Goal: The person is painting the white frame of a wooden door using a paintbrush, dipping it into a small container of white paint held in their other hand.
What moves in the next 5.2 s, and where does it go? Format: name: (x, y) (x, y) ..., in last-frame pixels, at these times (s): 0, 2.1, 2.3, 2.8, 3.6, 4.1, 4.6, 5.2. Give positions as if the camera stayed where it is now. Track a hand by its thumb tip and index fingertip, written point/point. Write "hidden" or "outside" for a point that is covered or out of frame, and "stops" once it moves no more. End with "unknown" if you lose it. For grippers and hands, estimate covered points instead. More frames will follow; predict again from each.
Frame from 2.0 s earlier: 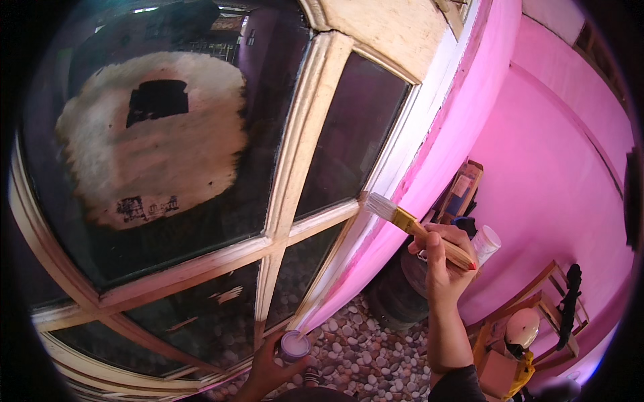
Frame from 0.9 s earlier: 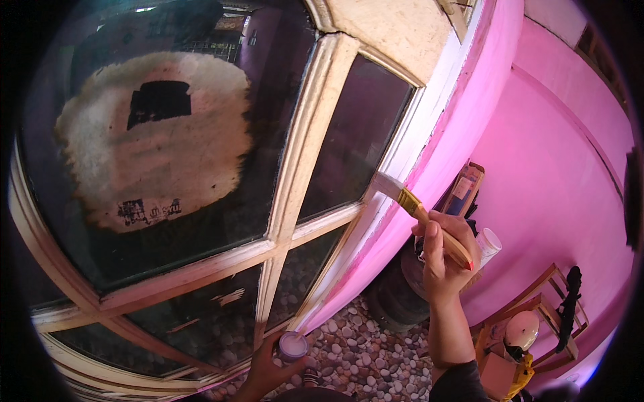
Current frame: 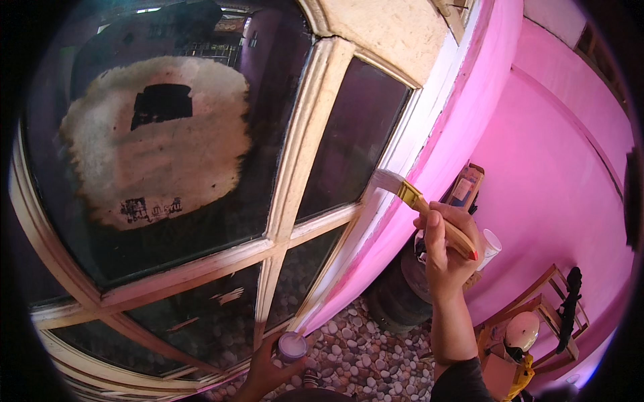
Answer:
wooden-handled paintbrush: (426, 211) (434, 197) (410, 229) (431, 201) (464, 166) (438, 207) (425, 214) (403, 271)
small can of white paint: (292, 347) (294, 346) (294, 346) (296, 348) (293, 353) (300, 351) (305, 355) (302, 344)
left hand: (307, 363)/(286, 334) (306, 362)/(285, 333) (307, 363)/(285, 333) (311, 364)/(288, 333) (308, 369)/(286, 340) (318, 364)/(289, 338) (326, 364)/(293, 343) (320, 355)/(294, 331)
right hand: (431, 212)/(433, 209) (435, 199)/(438, 197) (418, 233)/(421, 229) (440, 199)/(436, 195) (474, 172)/(469, 166) (443, 210)/(442, 207) (426, 216)/(426, 213) (415, 266)/(409, 264)

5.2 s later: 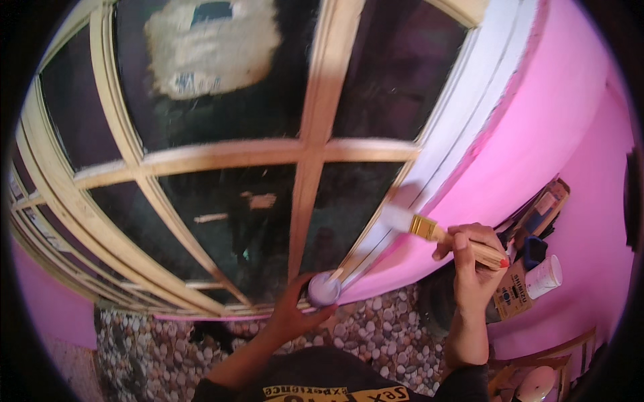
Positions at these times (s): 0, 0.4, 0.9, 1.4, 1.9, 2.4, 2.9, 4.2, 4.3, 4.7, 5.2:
wooden-handled paintbrush: (445, 237) (375, 284) (378, 272) (400, 254) (481, 184) (489, 152) (492, 157) (457, 196) (445, 203) (462, 198) (464, 187)
small can of white paint: (323, 290) (325, 286) (326, 284) (336, 279) (329, 289) (326, 291) (326, 293) (323, 298) stops
left hand: (335, 310)/(320, 274) (337, 305)/(321, 267) (339, 303)/(322, 265) (348, 299)/(329, 260) (342, 308)/(322, 272) (340, 309)/(320, 275) (340, 312)/(320, 277) (337, 315)/(321, 281) stops
right hand: (459, 236)/(454, 232) (374, 285)/(375, 279) (385, 268)/(383, 266) (420, 245)/(411, 248) (490, 196)/(491, 186) (489, 171)/(495, 160) (484, 176)/(493, 168) (455, 207)/(463, 202) (448, 211)/(456, 205) (469, 204)/(471, 199) (464, 196)/(471, 193)

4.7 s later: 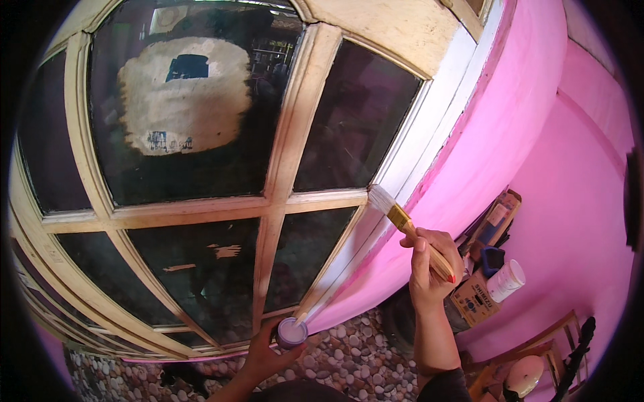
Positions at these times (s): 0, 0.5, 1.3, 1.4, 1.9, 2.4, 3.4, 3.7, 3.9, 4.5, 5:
wooden-handled paintbrush: (413, 233) (414, 224) (414, 227) (406, 226) (406, 228) (400, 239) (419, 220) (414, 227) (438, 219) (338, 325) (340, 320)
right hand: (420, 238)/(421, 233) (414, 232)/(420, 229) (410, 232)/(418, 229) (406, 233)/(414, 229) (403, 233)/(412, 231) (398, 239)/(407, 236) (416, 225)/(427, 221) (414, 227)/(423, 225) (439, 226)/(444, 223) (339, 323)/(340, 320) (342, 319)/(342, 316)

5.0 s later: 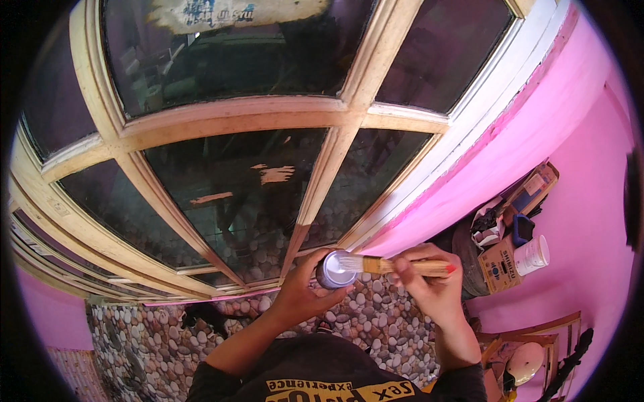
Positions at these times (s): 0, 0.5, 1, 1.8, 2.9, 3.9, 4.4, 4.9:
wooden-handled paintbrush: (395, 266) (402, 260) (423, 244) (554, 100) (534, 98) (537, 94) (535, 102) (536, 148)
small can of white paint: (336, 270) (341, 267) (347, 259) (331, 270) stops
left hand: (349, 294)/(333, 249) (354, 288)/(339, 248) (358, 281)/(343, 242) (343, 288)/(327, 253) (338, 290)/(321, 253) (341, 292)/(321, 254) stops
right hand: (398, 265)/(397, 261) (423, 250)/(414, 252) (444, 240)/(433, 241) (565, 116)/(560, 104) (533, 102)/(540, 101) (532, 97)/(542, 97) (529, 103)/(539, 102) (541, 148)/(538, 148)

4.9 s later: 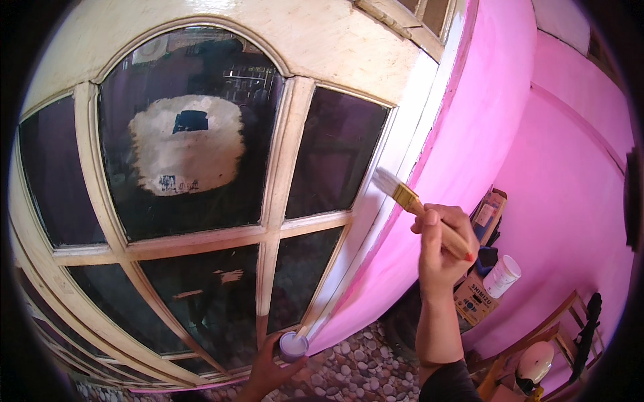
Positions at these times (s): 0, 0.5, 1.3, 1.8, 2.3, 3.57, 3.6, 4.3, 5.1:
wooden-handled paintbrush: (423, 212) (408, 223) (411, 204) (423, 176) (435, 144) (427, 235) (418, 241) (378, 257) (365, 260)
right hand: (426, 210)/(426, 210) (411, 215)/(409, 217) (411, 197)/(411, 201) (427, 165)/(425, 172) (442, 133)/(438, 141) (433, 248)/(434, 236) (425, 253)/(427, 242) (377, 264)/(383, 253) (364, 272)/(372, 257)

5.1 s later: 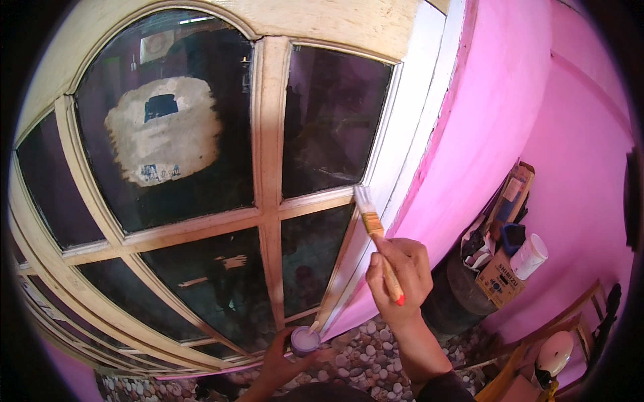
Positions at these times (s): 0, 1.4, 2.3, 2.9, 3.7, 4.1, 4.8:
wooden-handled paintbrush: (379, 241) (379, 244) (387, 238) (383, 242) (365, 248) (364, 248) (394, 252)
right hand: (378, 255)/(386, 238) (378, 257)/(384, 238) (381, 251)/(388, 234) (380, 252)/(387, 235) (362, 266)/(368, 245) (360, 263)/(364, 245) (398, 260)/(400, 249)

